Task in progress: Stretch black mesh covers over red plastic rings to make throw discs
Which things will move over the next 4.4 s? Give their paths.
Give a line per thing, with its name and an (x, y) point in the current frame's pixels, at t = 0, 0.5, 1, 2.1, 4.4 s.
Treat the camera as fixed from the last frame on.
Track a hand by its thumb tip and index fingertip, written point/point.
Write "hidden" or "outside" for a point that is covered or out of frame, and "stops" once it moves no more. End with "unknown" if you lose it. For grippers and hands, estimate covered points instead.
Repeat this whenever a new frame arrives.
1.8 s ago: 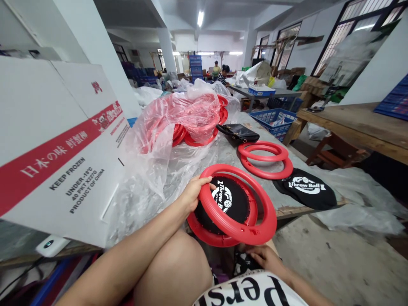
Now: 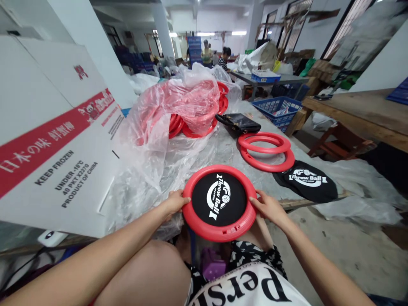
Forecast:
red plastic ring: (219, 201) (221, 201) (239, 200) (223, 200) (256, 215)
red ring with black mesh cover: (219, 201) (221, 202) (239, 203) (226, 198) (272, 254)
left hand: (195, 199)/(192, 197) (196, 198)/(192, 195) (208, 201)/(210, 195) (198, 172)/(203, 172) (218, 235)/(242, 211)
right hand: (251, 196)/(251, 192) (252, 196)/(253, 191) (277, 185)/(269, 176) (230, 233)/(217, 214) (290, 209)/(303, 205)

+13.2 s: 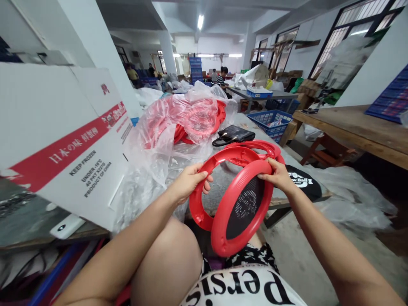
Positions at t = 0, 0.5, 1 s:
red ring with black mesh cover: (244, 208) (244, 233) (250, 221)
red plastic ring: (226, 189) (230, 186) (248, 196)
left hand: (213, 173)/(209, 175) (217, 182)/(219, 184) (228, 206)/(238, 201)
right hand: (256, 175)/(262, 170) (272, 213)/(275, 200) (268, 229)/(265, 218)

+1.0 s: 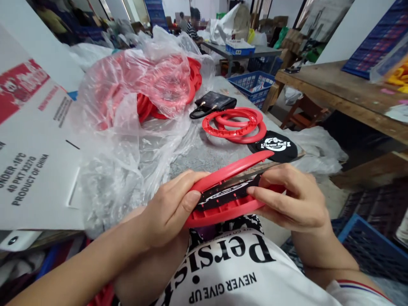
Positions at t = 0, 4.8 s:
red plastic ring: (226, 173) (228, 207)
left hand: (202, 189)/(216, 179) (225, 238)/(238, 216)

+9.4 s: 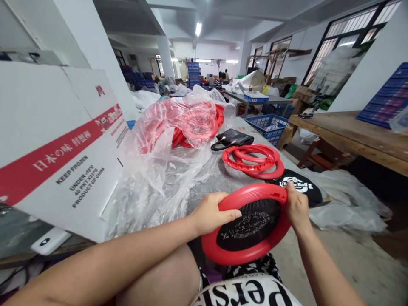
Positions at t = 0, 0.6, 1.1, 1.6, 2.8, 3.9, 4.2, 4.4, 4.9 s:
red ring with black mesh cover: (247, 224) (233, 240) (246, 221) (238, 227) (248, 223) (254, 208) (256, 206) (256, 208) (245, 227)
red plastic ring: (247, 220) (233, 234) (246, 217) (238, 222) (248, 219) (254, 204) (255, 200) (255, 202) (245, 222)
left hand: (240, 214)/(234, 208) (244, 229)/(235, 222) (239, 214)/(234, 204) (238, 219)/(231, 211) (239, 214)/(234, 207) (233, 210)/(229, 205) (233, 212)/(227, 210) (233, 215)/(227, 216) (238, 224)/(233, 215)
right hand: (289, 182)/(286, 200) (240, 204)/(248, 211) (285, 182)/(277, 198) (267, 187)/(260, 195) (285, 191)/(291, 209) (306, 181)/(301, 198) unknown

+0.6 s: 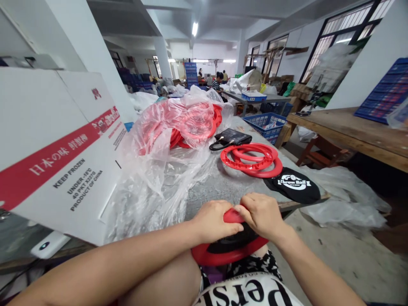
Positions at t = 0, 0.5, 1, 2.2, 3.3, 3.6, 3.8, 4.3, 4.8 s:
red ring with black mesh cover: (231, 238) (244, 219) (236, 225) (246, 221) (251, 207) (253, 204) (253, 207) (242, 225) (245, 205)
red plastic ring: (231, 233) (243, 215) (235, 220) (246, 218) (251, 202) (252, 198) (252, 200) (242, 220) (245, 202)
left hand: (242, 227)/(232, 221) (236, 213)/(232, 202) (235, 217)/(229, 210) (236, 213)/(232, 206) (231, 208)/(226, 204) (230, 211)/(224, 209) (230, 213)/(224, 214) (235, 223)/(231, 214) (226, 193)/(224, 191)
right hand: (237, 203)/(245, 209) (281, 180)/(274, 196) (264, 185)/(257, 193) (283, 188)/(288, 206) (303, 178)/(298, 195) unknown

